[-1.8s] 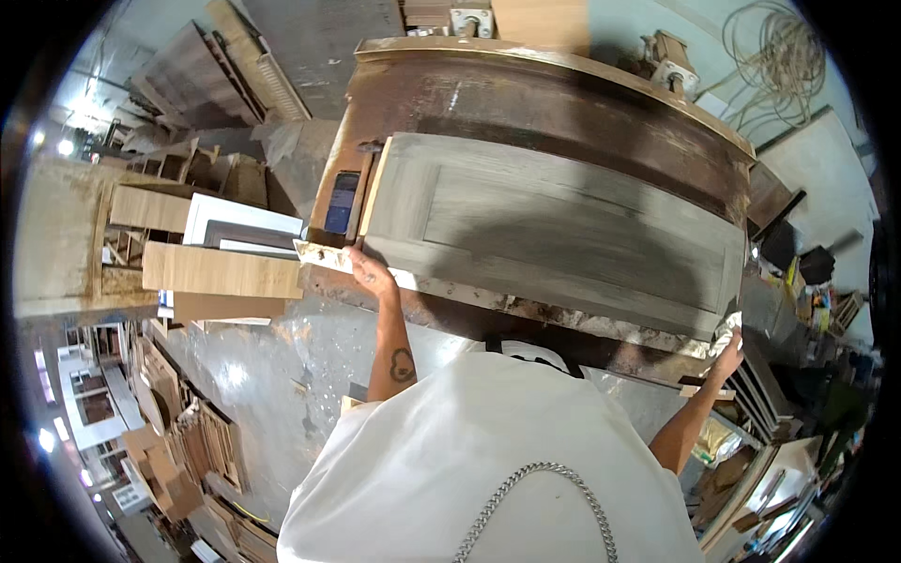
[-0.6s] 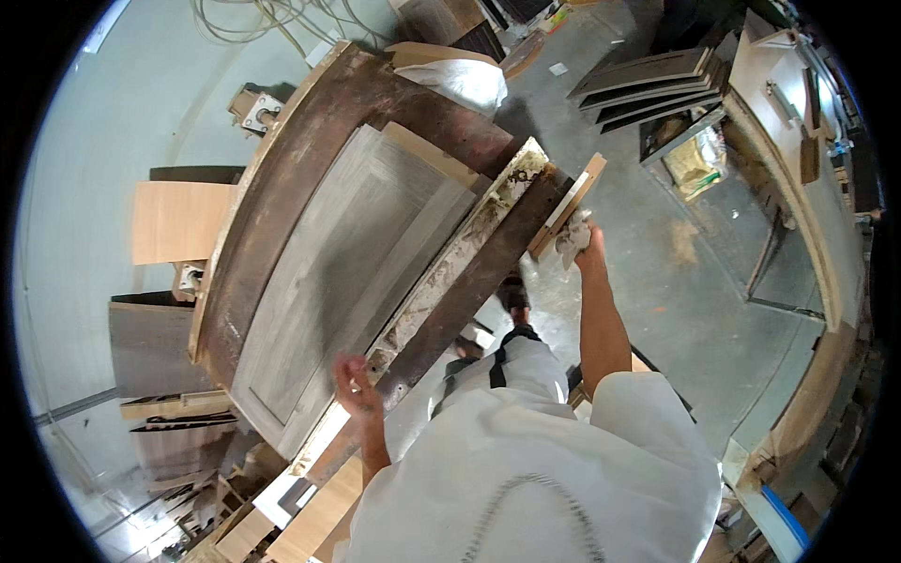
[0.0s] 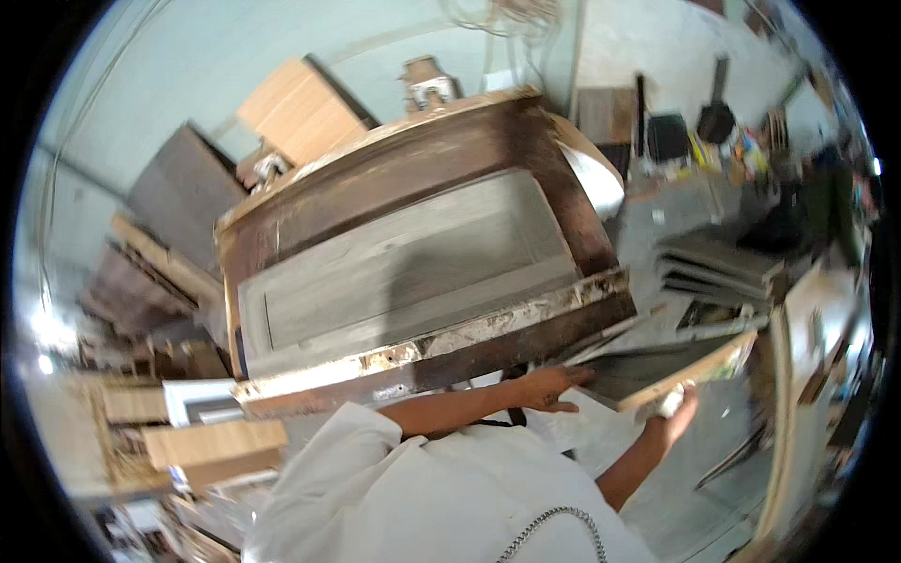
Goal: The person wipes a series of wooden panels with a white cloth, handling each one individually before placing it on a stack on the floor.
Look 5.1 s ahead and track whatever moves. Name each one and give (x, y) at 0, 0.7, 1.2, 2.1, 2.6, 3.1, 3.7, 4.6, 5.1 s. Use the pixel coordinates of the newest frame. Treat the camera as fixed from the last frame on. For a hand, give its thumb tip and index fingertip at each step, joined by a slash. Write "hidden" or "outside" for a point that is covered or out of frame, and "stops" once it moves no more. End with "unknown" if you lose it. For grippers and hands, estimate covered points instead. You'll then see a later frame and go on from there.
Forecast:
white cloth: (669, 403) (341, 371) (423, 208) (501, 142) (503, 140) (511, 142) (492, 140) (502, 139) (503, 141)
grey wooden door panel: (669, 369) (314, 220) (350, 191) (379, 206) (369, 215) (374, 208) (381, 200) (400, 232) (368, 214)
left hand: (575, 410)/(591, 370) (370, 261)/(399, 254) (345, 203)/(356, 203) (295, 214)/(272, 226) (296, 217)/(273, 231) (297, 214)/(274, 226) (295, 221)/(270, 233) unknown
right hand: (688, 385)/(681, 375) (336, 355)/(337, 341) (422, 174)/(418, 186) (485, 149)/(513, 137) (495, 145)/(518, 134) (502, 156)/(521, 151) (486, 146)/(506, 141) (495, 146)/(515, 139) (497, 147)/(516, 142)

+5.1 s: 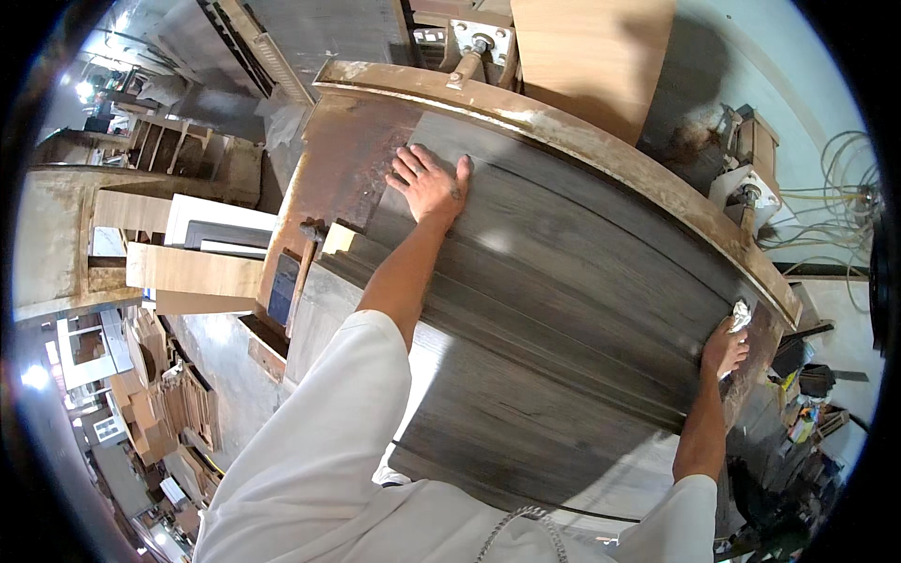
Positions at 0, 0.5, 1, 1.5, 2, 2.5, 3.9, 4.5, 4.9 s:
white cloth: (739, 318) (738, 316) (737, 312) (767, 335) (729, 309) (724, 319) (738, 307) stops
grey wooden door panel: (570, 258) (572, 254) (586, 261) (580, 250) (635, 283) (628, 289) (632, 277) stops
right hand: (730, 319)/(743, 332) (730, 318)/(744, 331) (728, 312)/(741, 325) (776, 325)/(778, 322) (732, 318)/(744, 304) (717, 330)/(730, 313) (732, 312)/(738, 308) stops

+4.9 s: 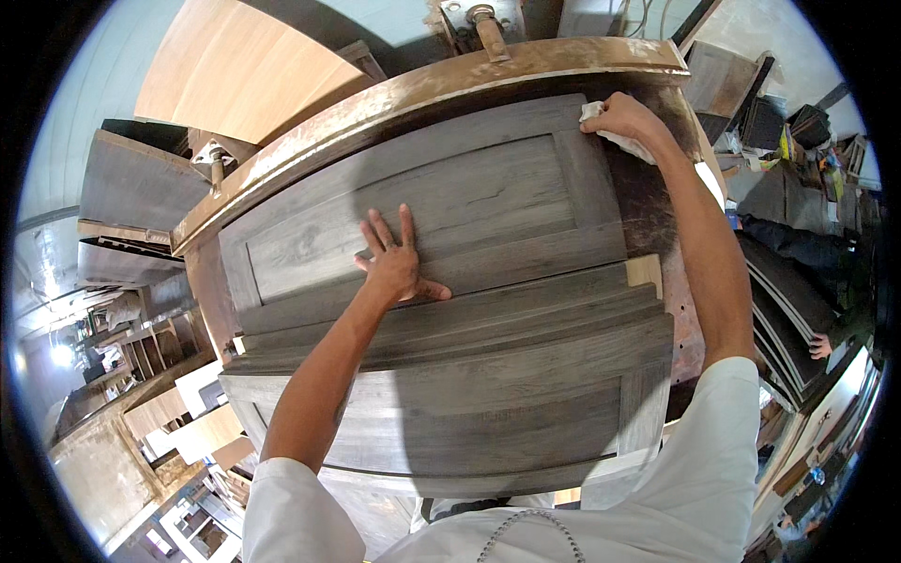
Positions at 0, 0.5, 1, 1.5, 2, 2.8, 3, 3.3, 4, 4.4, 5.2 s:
white cloth: (600, 124) (610, 131) (614, 129) (618, 131) (615, 131) (633, 131) (614, 142) (615, 151) (610, 136) (609, 147) (614, 135)
grey wooden door panel: (415, 214) (414, 214) (414, 216) (415, 216) (415, 215) (445, 221) (442, 218) (447, 217) (444, 219) (431, 220) (409, 222)
right hand: (590, 129)/(608, 124) (587, 130)/(606, 124) (591, 127)/(605, 122) (594, 125)/(610, 124) (592, 124)/(607, 122) (634, 131)/(618, 105) (614, 141)/(595, 122) (608, 148)/(593, 130) (605, 136)/(597, 129) (604, 144)/(591, 130) (603, 121)/(612, 112)

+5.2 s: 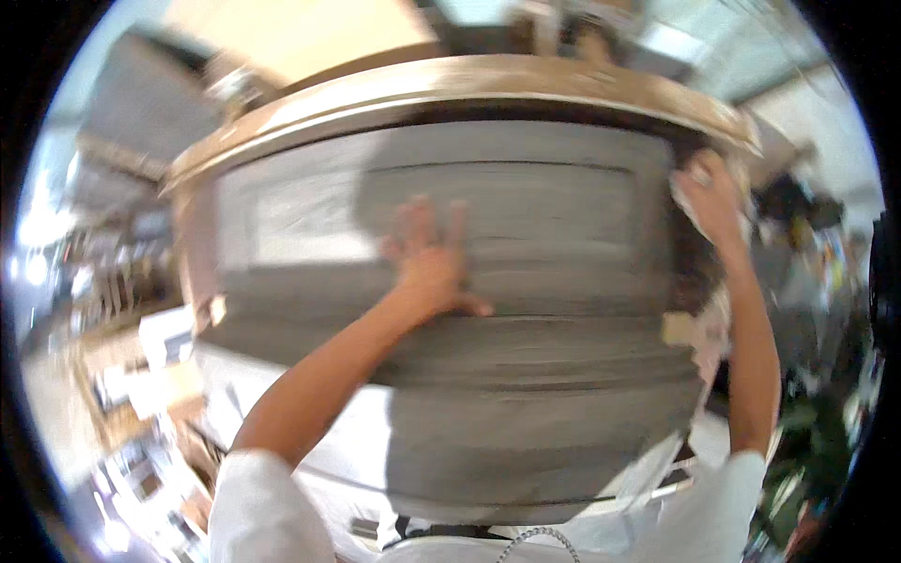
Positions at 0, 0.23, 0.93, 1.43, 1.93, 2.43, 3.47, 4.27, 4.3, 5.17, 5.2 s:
white cloth: (690, 194) (684, 211) (705, 243) (705, 216) (694, 371) (638, 518) (669, 495) (561, 547) (564, 546) (641, 508) (641, 514)
grey wooden door panel: (443, 214) (429, 207) (426, 203) (402, 185) (335, 425) (427, 454) (443, 404) stops
grey wooden door panel: hidden hidden hidden hidden hidden hidden hidden (638, 539) (638, 539) (653, 501) (654, 506)
left hand: (486, 312)/(457, 205) (475, 296)/(457, 214) (238, 223)/(225, 211) (187, 202)/(187, 216) (149, 470)/(144, 424) (205, 451)/(210, 436) (233, 410)/(221, 403) (298, 437)/(277, 410) (294, 436)/(274, 410) (571, 538)/(591, 514) (569, 536)/(592, 512)
right hand: (685, 178)/(693, 171) (671, 184)/(685, 181) (688, 195)/(710, 151) (715, 187)/(714, 179) (745, 485)/(755, 451) (669, 524)/(675, 510) (709, 517)/(711, 504) (585, 547)/(589, 533) (584, 548)/(589, 535) (655, 507)/(655, 500) (655, 514)/(655, 507)

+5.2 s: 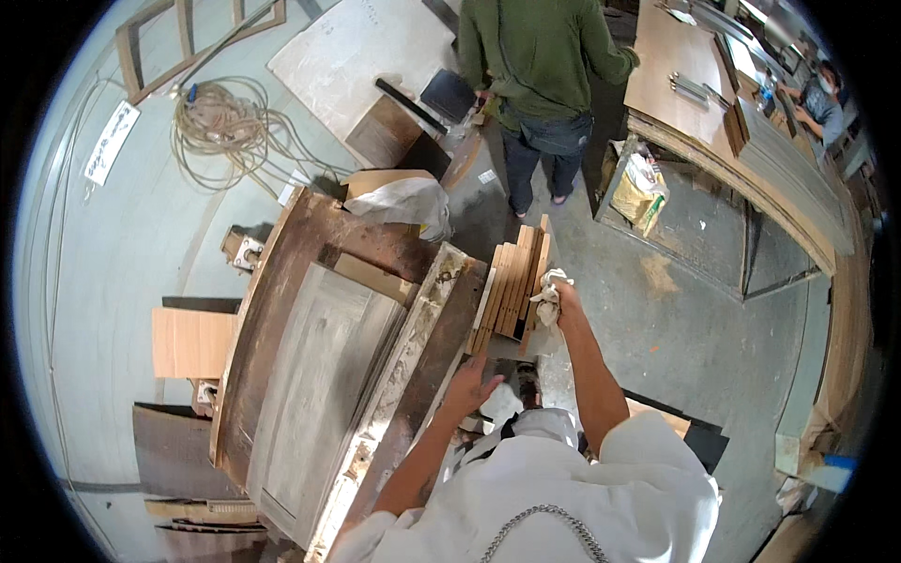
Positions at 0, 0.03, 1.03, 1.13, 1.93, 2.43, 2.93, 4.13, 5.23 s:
white cloth: (549, 296) (550, 296) (302, 418) (295, 385) (278, 347) (181, 297) (129, 398) (279, 359) (337, 250)
grey wooden door panel: (536, 281) (536, 281) (217, 388) (225, 391) (245, 371) (183, 295) (135, 442) (239, 374) (285, 370)
left hand: (500, 380)/(483, 353) (508, 382)/(489, 352) (219, 419)/(232, 399) (224, 417)/(234, 399) (238, 388)/(250, 379) (175, 416)/(200, 393) (129, 453)/(131, 443) (237, 421)/(260, 418) (259, 426)/(247, 442)
right hand: (550, 278)/(545, 278) (553, 279)/(548, 278) (280, 385)/(286, 399) (271, 349)/(281, 369) (257, 320)/(267, 331) (145, 282)/(146, 267) (156, 415)/(138, 420) (256, 341)/(266, 351) (320, 261)/(320, 236)

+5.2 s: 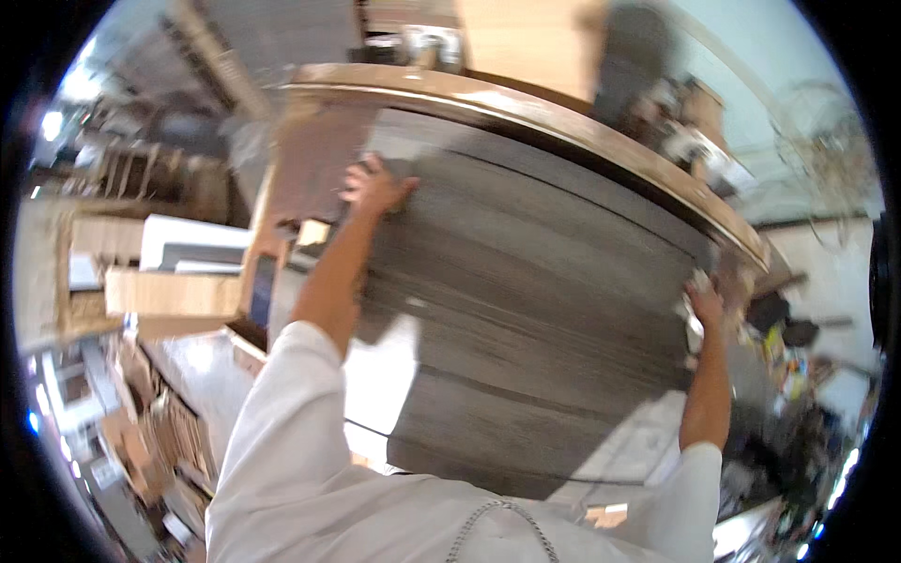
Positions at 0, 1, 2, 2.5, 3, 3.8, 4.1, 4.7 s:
white cloth: (695, 310) (694, 289) (700, 298) (702, 296) (704, 301) (478, 234) (375, 224) (457, 234)
grey wooden door panel: (535, 232) (551, 235) (517, 235) (522, 233) (535, 237) (508, 211) (517, 209) (492, 199)
left hand: (411, 183)/(363, 157) (410, 182)/(362, 155) (417, 181)/(367, 156) (413, 182)/(363, 155) (409, 183)/(370, 173) (397, 190)/(375, 162) (388, 177)/(387, 166) (389, 191)/(381, 176)
right hand: (686, 282)/(710, 271) (683, 280)/(710, 267) (691, 276)/(716, 262) (691, 278)/(716, 262) (689, 278)/(715, 263) (481, 231)/(486, 217) (388, 233)/(359, 215) (471, 231)/(472, 222)

